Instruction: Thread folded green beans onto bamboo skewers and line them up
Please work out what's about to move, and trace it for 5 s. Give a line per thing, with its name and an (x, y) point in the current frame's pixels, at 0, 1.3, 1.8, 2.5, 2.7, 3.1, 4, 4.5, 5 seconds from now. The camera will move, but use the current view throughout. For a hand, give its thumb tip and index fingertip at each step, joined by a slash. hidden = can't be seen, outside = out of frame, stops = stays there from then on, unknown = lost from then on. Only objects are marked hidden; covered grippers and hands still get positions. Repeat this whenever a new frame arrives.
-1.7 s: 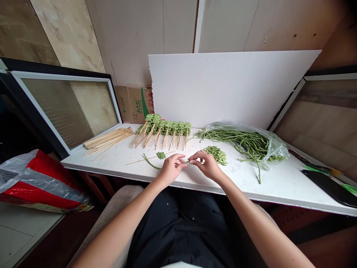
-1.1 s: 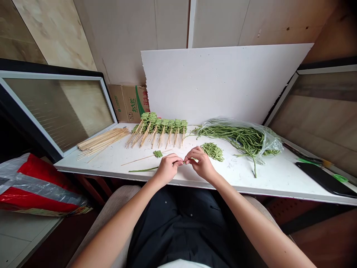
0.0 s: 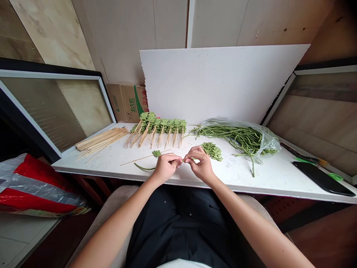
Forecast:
long green bean: (155, 168) (175, 156) (172, 161) (172, 161) (159, 166) (162, 160) (168, 170) (172, 158) (176, 160)
left hand: (181, 159)/(183, 165) (179, 158)/(180, 156) (181, 159)/(184, 164) (179, 159)/(182, 165) (177, 163)/(182, 167) (177, 154)/(180, 160) (181, 161)/(182, 153) (183, 157)/(183, 156) (179, 157)/(183, 162)
right hand: (186, 157)/(183, 161) (186, 155)/(185, 155) (185, 156)/(183, 161) (185, 157)/(183, 158) (186, 157)/(183, 162) (190, 151)/(190, 154) (185, 155)/(183, 156) (184, 156)/(181, 154) (184, 157)/(182, 160)

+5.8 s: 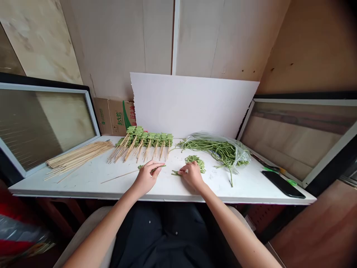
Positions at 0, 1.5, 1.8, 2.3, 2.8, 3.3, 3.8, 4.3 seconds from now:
long green bean: (158, 167) (161, 169) (161, 170) (161, 169) (162, 171) (160, 170) (161, 169) (164, 172)
left hand: (162, 167)/(166, 164) (161, 169)/(162, 172) (160, 170)/(161, 171) (161, 170)/(163, 169) (169, 171)/(168, 174) (167, 167)/(168, 170) (163, 170)/(167, 168) (168, 172)/(166, 171)
right hand: (178, 169)/(179, 171) (173, 183)/(174, 180) (179, 176)/(178, 178) (173, 170)/(171, 166) (170, 170)/(168, 172) (171, 167)/(171, 169) (174, 168)/(174, 167) (168, 172)/(164, 171)

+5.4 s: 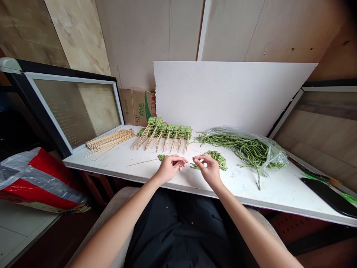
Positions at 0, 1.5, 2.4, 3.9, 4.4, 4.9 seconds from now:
left hand: (186, 161)/(188, 163) (188, 167)/(189, 167) (188, 165)/(185, 175) (188, 159)/(185, 162) (191, 167)/(189, 171) (189, 163)/(187, 171)
right hand: (194, 159)/(193, 161) (191, 163)/(188, 165) (188, 166)/(187, 166) (191, 163)/(188, 162) (192, 165)/(189, 168) (189, 164)/(188, 165)

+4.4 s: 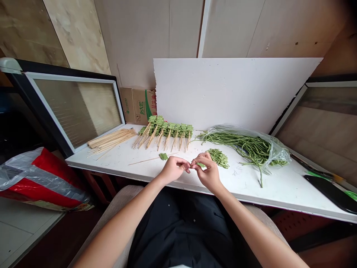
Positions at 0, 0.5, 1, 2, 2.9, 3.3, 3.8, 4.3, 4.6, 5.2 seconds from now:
bamboo skewer with green bean pieces: (155, 158) (155, 158) (155, 158) (155, 158) (160, 150) (177, 146) (184, 147) stops
short green bean piece: hidden hidden hidden hidden (203, 148) (213, 145) (218, 144) stops
left hand: (192, 165)/(191, 169) (191, 161)/(188, 169) (193, 164)/(191, 173) (188, 160)/(186, 161) (150, 153)/(153, 154) (163, 147)/(166, 149) (166, 147)/(168, 150) (165, 147)/(169, 150) (165, 147)/(168, 150) (161, 148)/(168, 150)
right hand: (193, 163)/(191, 166) (191, 162)/(190, 163) (193, 162)/(192, 166) (189, 165)/(188, 163) (205, 151)/(203, 153) (214, 146)/(211, 144) (221, 143)/(216, 143) stops

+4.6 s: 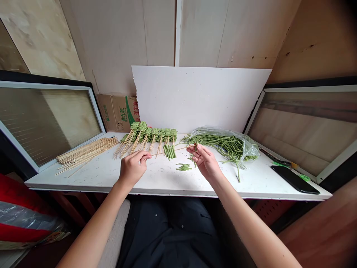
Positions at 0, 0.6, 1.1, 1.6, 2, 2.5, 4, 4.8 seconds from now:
short green bean piece: (196, 147) (195, 146) (194, 147) (194, 147) (194, 147) (194, 146) (191, 149) (173, 151)
left hand: (146, 154)/(149, 157) (142, 155)/(149, 157) (141, 158)/(150, 159) (141, 159)/(150, 160) (139, 161)/(150, 159) (142, 161)/(152, 159) (145, 164)/(155, 162) (147, 158)/(152, 159)
right hand: (198, 145)/(193, 145) (196, 146)/(193, 147) (195, 146)/(193, 148) (194, 147)/(192, 148) (194, 147)/(192, 148) (194, 148)/(191, 147) (189, 152)/(187, 152) (186, 166)/(183, 165)

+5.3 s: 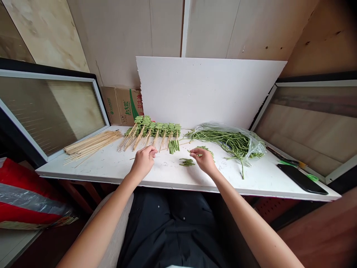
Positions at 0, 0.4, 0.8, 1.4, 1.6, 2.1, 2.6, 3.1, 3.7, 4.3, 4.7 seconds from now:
short green bean piece: (178, 145) (180, 146) (181, 147) (180, 147) (180, 147) (180, 147) (180, 148) (181, 147) (181, 146) (185, 150) (184, 149)
short green bean piece: (191, 153) (198, 144) (199, 143) (199, 144) (199, 144) (198, 145) (198, 145) (199, 144) (199, 143) (187, 150) (186, 149)
left hand: (153, 151)/(157, 154) (154, 152)/(158, 154) (154, 152)/(158, 154) (154, 152)/(158, 155) (154, 152)/(158, 155) (149, 154)/(157, 154) (147, 156)/(157, 155) (148, 156)/(158, 154) (147, 157)/(157, 154) (152, 158)/(162, 157) (153, 156)/(161, 155)
right hand: (190, 153)/(190, 153) (201, 142)/(197, 142) (200, 143)/(197, 142) (200, 143)/(196, 143) (199, 144)/(196, 144) (199, 145)/(195, 146) (199, 146)/(196, 148) (200, 143)/(199, 144) (199, 143)/(198, 146) (188, 151)/(188, 154) (196, 146)/(188, 149)

